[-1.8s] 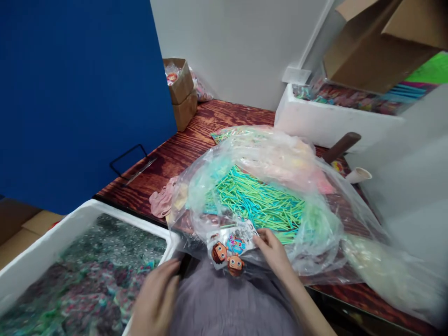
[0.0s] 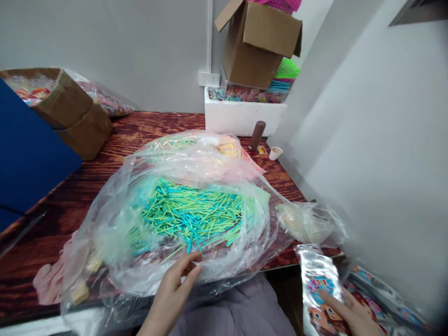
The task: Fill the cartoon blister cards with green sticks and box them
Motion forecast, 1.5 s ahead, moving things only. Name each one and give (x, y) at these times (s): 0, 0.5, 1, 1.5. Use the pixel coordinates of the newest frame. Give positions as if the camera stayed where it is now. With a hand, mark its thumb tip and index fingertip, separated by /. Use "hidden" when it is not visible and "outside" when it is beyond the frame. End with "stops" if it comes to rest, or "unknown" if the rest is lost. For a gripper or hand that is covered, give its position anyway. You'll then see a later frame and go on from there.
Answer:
left hand: (198, 266)/(202, 256) (151, 250)/(152, 233) (148, 198)/(122, 182) (114, 194)/(114, 203)

